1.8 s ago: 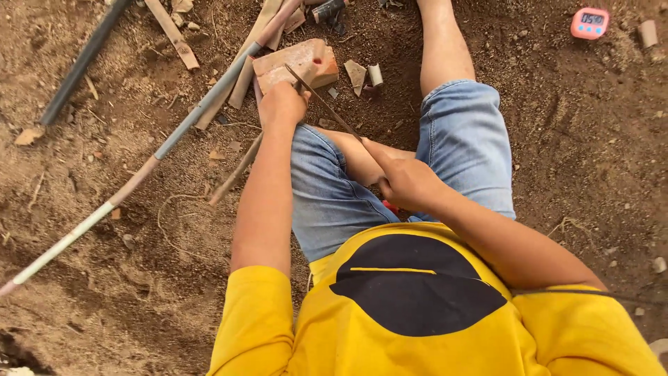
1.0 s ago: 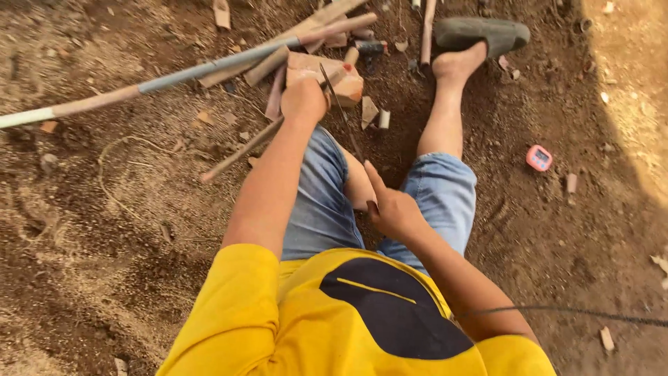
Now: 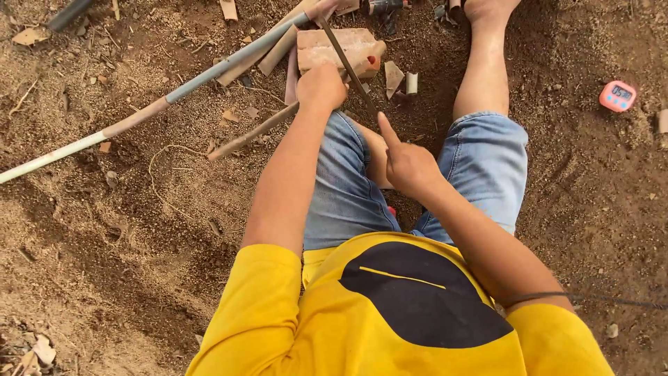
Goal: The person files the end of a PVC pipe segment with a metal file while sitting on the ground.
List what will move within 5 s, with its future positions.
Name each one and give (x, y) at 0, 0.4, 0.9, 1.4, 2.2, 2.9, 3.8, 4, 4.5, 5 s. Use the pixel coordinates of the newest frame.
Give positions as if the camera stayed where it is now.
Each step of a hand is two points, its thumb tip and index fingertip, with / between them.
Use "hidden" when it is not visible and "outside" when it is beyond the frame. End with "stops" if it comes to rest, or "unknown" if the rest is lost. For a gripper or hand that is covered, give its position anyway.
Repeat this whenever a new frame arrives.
long metal file with black handle: (362, 92) (369, 98) (380, 117) (368, 103) (377, 119) (384, 121) (378, 103) (367, 87) (375, 97) (383, 113)
right hand: (390, 153)/(385, 115) (401, 164)/(394, 124) (417, 186)/(403, 146) (404, 167)/(391, 129) (413, 182)/(395, 138) (421, 181)/(398, 140) (414, 169)/(401, 129) (400, 148)/(385, 110) (410, 158)/(396, 122) (416, 175)/(405, 137)

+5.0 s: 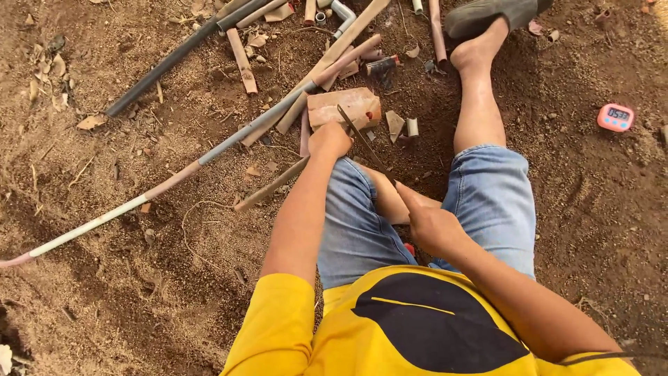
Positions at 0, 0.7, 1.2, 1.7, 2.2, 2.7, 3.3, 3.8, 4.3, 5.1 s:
long metal file with black handle: (377, 158) (373, 159) (371, 159) (358, 139) (360, 141) (378, 165) (374, 160) (366, 144) (362, 167) (377, 149)
right hand: (415, 210)/(399, 177) (413, 212)/(395, 178) (413, 213)/(393, 181) (395, 189)/(378, 158) (397, 191)/(380, 160) (421, 218)/(403, 184) (419, 214)/(398, 179) (405, 194)/(385, 162) (401, 219)/(381, 184) (402, 203)/(404, 171)

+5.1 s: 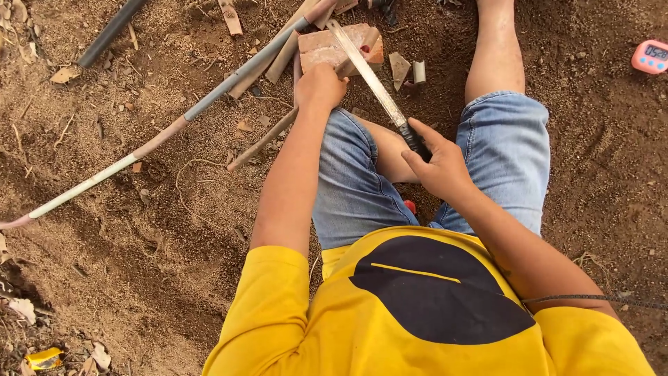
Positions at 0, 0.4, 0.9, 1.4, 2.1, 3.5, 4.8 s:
long metal file with black handle: (382, 96) (376, 91) (371, 96) (364, 86) (370, 100) (379, 106) (366, 95)
brownish PVC pipe segment: (293, 114) (293, 115) (294, 117) (297, 114) (295, 119) (294, 120) (295, 130)
right hand: (410, 158)/(413, 122) (408, 148)/(405, 122) (408, 154)/(404, 120) (397, 147)/(385, 104) (408, 158)/(393, 121) (413, 172)/(403, 129) (397, 163)/(389, 120)

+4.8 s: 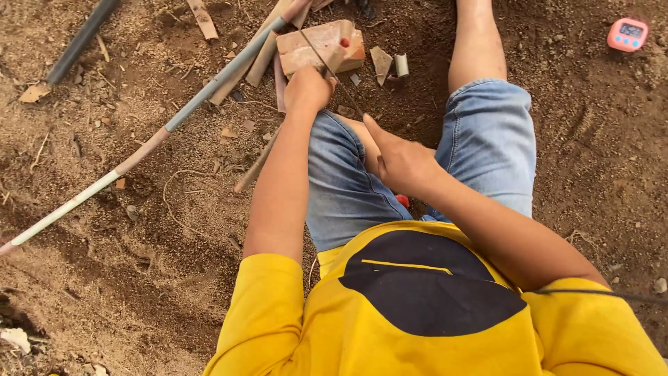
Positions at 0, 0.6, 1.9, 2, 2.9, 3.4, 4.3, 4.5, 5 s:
long metal file with black handle: (345, 93) (335, 76) (356, 114) (361, 115) (377, 96) (353, 77) (340, 58) (343, 69) (371, 102)
brownish PVC pipe segment: (279, 132) (283, 122) (277, 125) (276, 127) (284, 123) (294, 111) (294, 113) (295, 115) (289, 116)
left hand: (330, 80)/(321, 85) (333, 82)/(321, 83) (327, 81)/(320, 87) (325, 78)/(319, 90) (333, 66)/(325, 74) (340, 71)/(331, 78) (342, 71)/(334, 77) (338, 79)/(338, 87) (334, 73)/(324, 75)
right hand: (382, 160)/(371, 117) (371, 140)/(357, 94) (394, 177)/(379, 134) (402, 190)/(396, 141) (407, 159)/(403, 118) (394, 141)/(383, 103) (337, 117)/(356, 67) (368, 124)/(362, 82) (406, 170)/(398, 126)

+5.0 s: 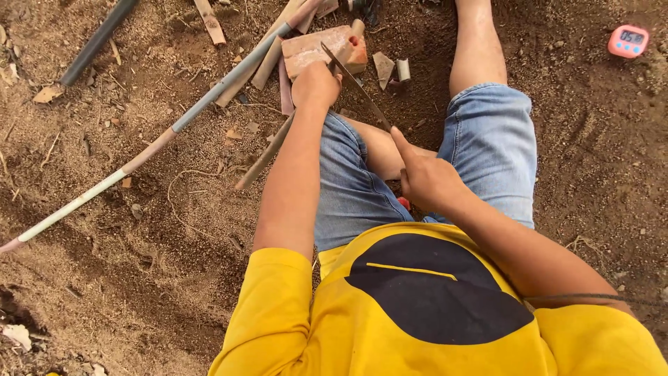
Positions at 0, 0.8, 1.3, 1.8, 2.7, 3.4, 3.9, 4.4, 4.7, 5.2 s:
long metal file with black handle: (373, 106) (352, 86) (360, 101) (355, 92) (348, 77) (340, 73) (372, 117) (353, 83) (348, 80) (343, 84)
left hand: (335, 77)/(325, 80) (338, 92)/(328, 91) (336, 87)/(324, 89) (338, 83)/(327, 84) (340, 91)/(330, 88) (340, 91)/(329, 92) (341, 85)/(330, 89) (341, 86)/(333, 85) (339, 87)/(327, 87) (335, 91)/(323, 90)
right hand: (407, 173)/(400, 129) (385, 145)/(375, 103) (397, 164)/(386, 121) (391, 158)/(382, 113) (379, 136)/(363, 91) (345, 123)/(353, 83) (411, 181)/(399, 140) (384, 139)/(369, 95) (374, 137)/(363, 91) (373, 144)/(359, 96)

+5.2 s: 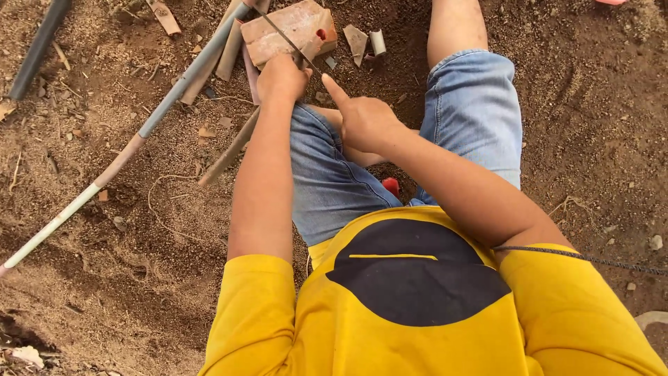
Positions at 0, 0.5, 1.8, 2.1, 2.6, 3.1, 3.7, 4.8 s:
long metal file with black handle: (310, 64) (336, 92) (305, 50) (320, 68) (347, 100) (340, 104) (316, 62) (303, 53)
brownish PVC pipe segment: (256, 116) (254, 114) (263, 105) stops
right hand: (349, 125)/(329, 75) (381, 160)/(367, 117) (321, 103)/(323, 59) (362, 131)/(346, 85) (392, 165)/(380, 122) (378, 175)/(367, 129) (361, 125)/(341, 78) (311, 107)/(319, 63)

